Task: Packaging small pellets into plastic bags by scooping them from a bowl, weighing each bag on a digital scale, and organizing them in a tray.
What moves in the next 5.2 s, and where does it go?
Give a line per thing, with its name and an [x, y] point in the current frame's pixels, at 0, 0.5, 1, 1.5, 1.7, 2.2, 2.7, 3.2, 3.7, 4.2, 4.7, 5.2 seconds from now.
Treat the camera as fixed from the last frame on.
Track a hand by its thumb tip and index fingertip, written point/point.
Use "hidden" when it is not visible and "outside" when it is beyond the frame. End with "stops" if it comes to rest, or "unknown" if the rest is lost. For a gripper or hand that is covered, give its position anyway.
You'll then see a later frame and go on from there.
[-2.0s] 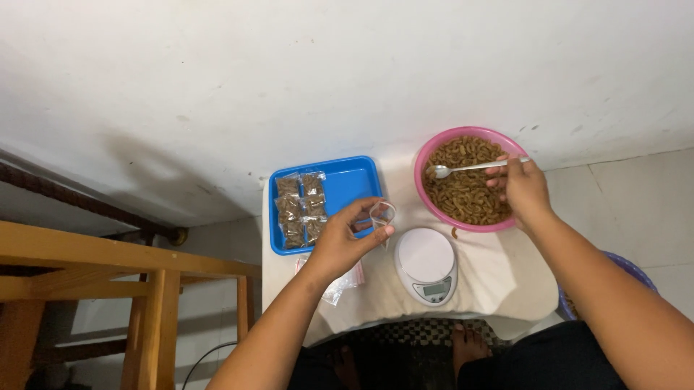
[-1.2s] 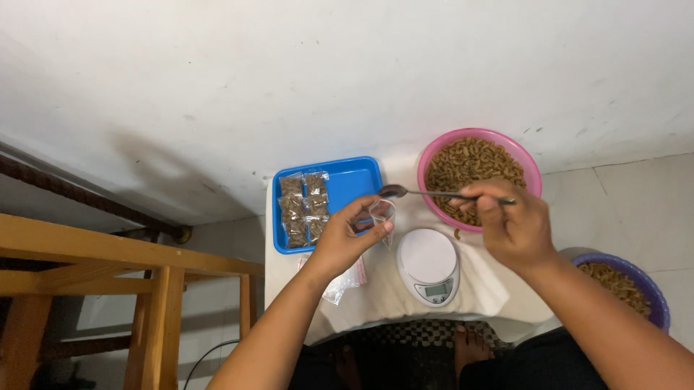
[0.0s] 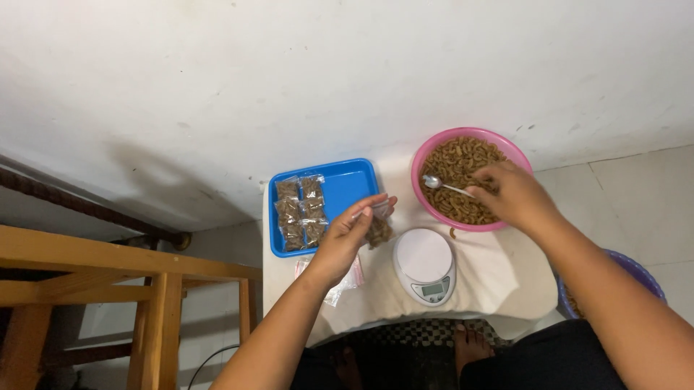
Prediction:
small clear zip bag: [378, 223] [412, 233] [421, 254] [419, 255] [418, 252] [418, 252] [418, 252] [420, 253] [409, 214] [397, 221] [401, 229] [403, 234]
left hand: [367, 207]/[384, 192] [413, 235]/[412, 208] [409, 246]/[416, 242] [405, 244]/[411, 240] [399, 235]/[396, 211] [391, 229]/[386, 211] [397, 242]/[397, 219] [406, 242]/[414, 228] [410, 219]/[416, 211] [389, 218]/[392, 192] [400, 230]/[385, 191] [401, 236]/[396, 213]
right hand: [472, 187]/[474, 174] [421, 229]/[420, 227] [429, 243]/[428, 240] [429, 243]/[428, 239] [430, 236]/[426, 224] [440, 224]/[431, 208] [435, 225]/[426, 210] [421, 238]/[415, 217] [354, 298]/[345, 254] [402, 226]/[402, 184] [406, 223]/[404, 221] [402, 231]/[401, 227]

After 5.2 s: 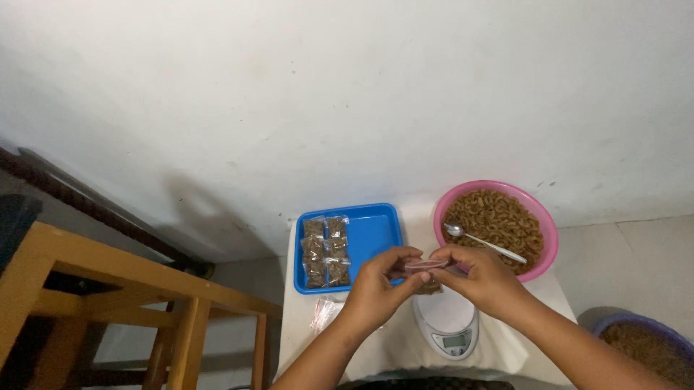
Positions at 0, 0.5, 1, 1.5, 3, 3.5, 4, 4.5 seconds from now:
left hand: [427, 276]/[422, 254] [427, 274]/[430, 266] [426, 273]/[431, 272] [427, 277]/[430, 272] [427, 274]/[434, 267] [441, 297]/[435, 280] [444, 294]/[440, 284] [445, 282]/[446, 280]
right hand: [427, 272]/[425, 268] [434, 271]/[429, 270] [434, 273]/[431, 272] [436, 277]/[433, 271] [440, 272]/[441, 269] [440, 267]/[439, 257] [437, 276]/[437, 250] [443, 264]/[437, 247]

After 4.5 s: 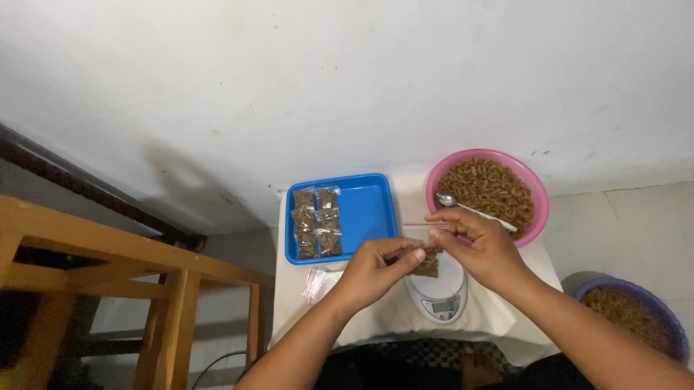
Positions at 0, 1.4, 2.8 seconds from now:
left hand: [435, 253]/[436, 250] [407, 232]/[413, 233] [408, 233]/[412, 245]
right hand: [433, 235]/[428, 217] [433, 232]/[428, 220] [420, 241]/[417, 224]

